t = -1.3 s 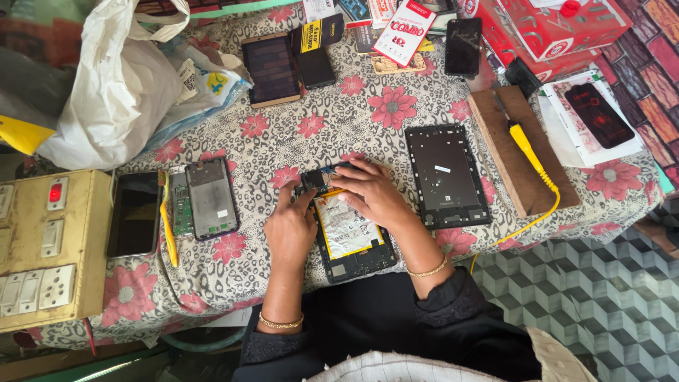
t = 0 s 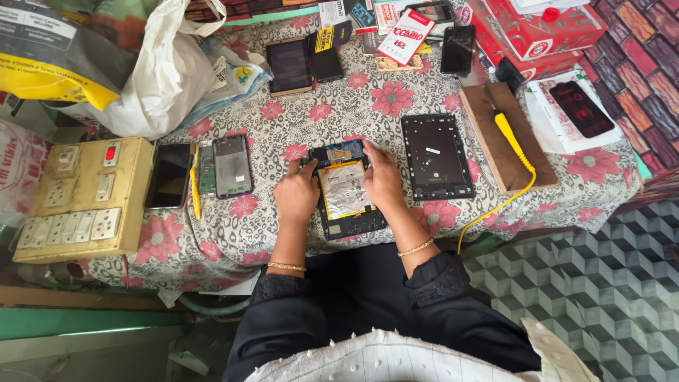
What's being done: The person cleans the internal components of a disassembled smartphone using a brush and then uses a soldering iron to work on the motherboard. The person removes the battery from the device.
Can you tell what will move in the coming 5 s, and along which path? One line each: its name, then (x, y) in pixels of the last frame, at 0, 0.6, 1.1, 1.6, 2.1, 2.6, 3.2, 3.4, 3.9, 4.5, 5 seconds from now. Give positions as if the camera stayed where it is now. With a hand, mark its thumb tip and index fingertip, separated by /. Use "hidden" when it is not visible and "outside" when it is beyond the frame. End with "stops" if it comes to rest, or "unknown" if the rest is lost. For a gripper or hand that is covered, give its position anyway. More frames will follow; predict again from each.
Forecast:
green and black screwdriver: hidden hidden (303, 166) (302, 169) (298, 185) (295, 184) (273, 204) (296, 225) (378, 213) (404, 181) (391, 184)
left hand: (309, 178)/(314, 162) (308, 179)/(314, 160) (305, 178)/(312, 162) (306, 181)/(309, 164) (312, 194)/(310, 189) (321, 196)/(312, 189) (292, 195)/(292, 185) (293, 223)/(301, 194) (309, 215)/(288, 185) (319, 195)/(307, 178) (331, 190)/(315, 184)
right hand: (372, 168)/(364, 143) (373, 171)/(360, 153) (369, 167)/(360, 151) (367, 168)/(357, 152) (371, 189)/(365, 180) (372, 193)/(365, 180) (376, 194)/(376, 178) (347, 225)/(347, 205) (382, 212)/(400, 165) (407, 175)/(405, 148) (386, 169)/(383, 152)

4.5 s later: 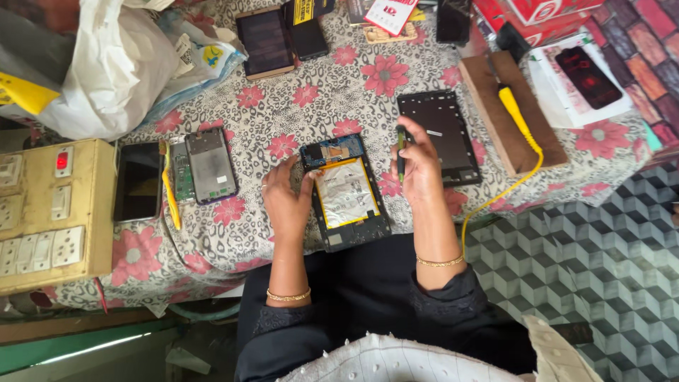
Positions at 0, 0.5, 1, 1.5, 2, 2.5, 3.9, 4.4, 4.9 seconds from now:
silver battery with yellow edges: (346, 193) (346, 193) (346, 193) (346, 193) (346, 193) (346, 193) (112, 212) (129, 186) (146, 188)
green and black screwdriver: (401, 156) (386, 159) (379, 154) (382, 157) (386, 152) (381, 157) (455, 146) (541, 140) (489, 130)
left hand: (309, 177)/(294, 159) (322, 170)/(303, 164) (325, 178)/(302, 165) (327, 180)/(303, 161) (333, 217)/(305, 158) (324, 170)/(319, 157) (154, 224)/(125, 210) (168, 193)/(135, 176) (158, 213)/(126, 193)
right hand: (405, 150)/(401, 119) (380, 144)/(376, 125) (376, 152)/(372, 133) (363, 174)/(365, 139) (366, 170)/(368, 130) (365, 169)/(367, 136) (424, 141)/(427, 130) (528, 131)/(535, 118) (470, 123)/(471, 112)

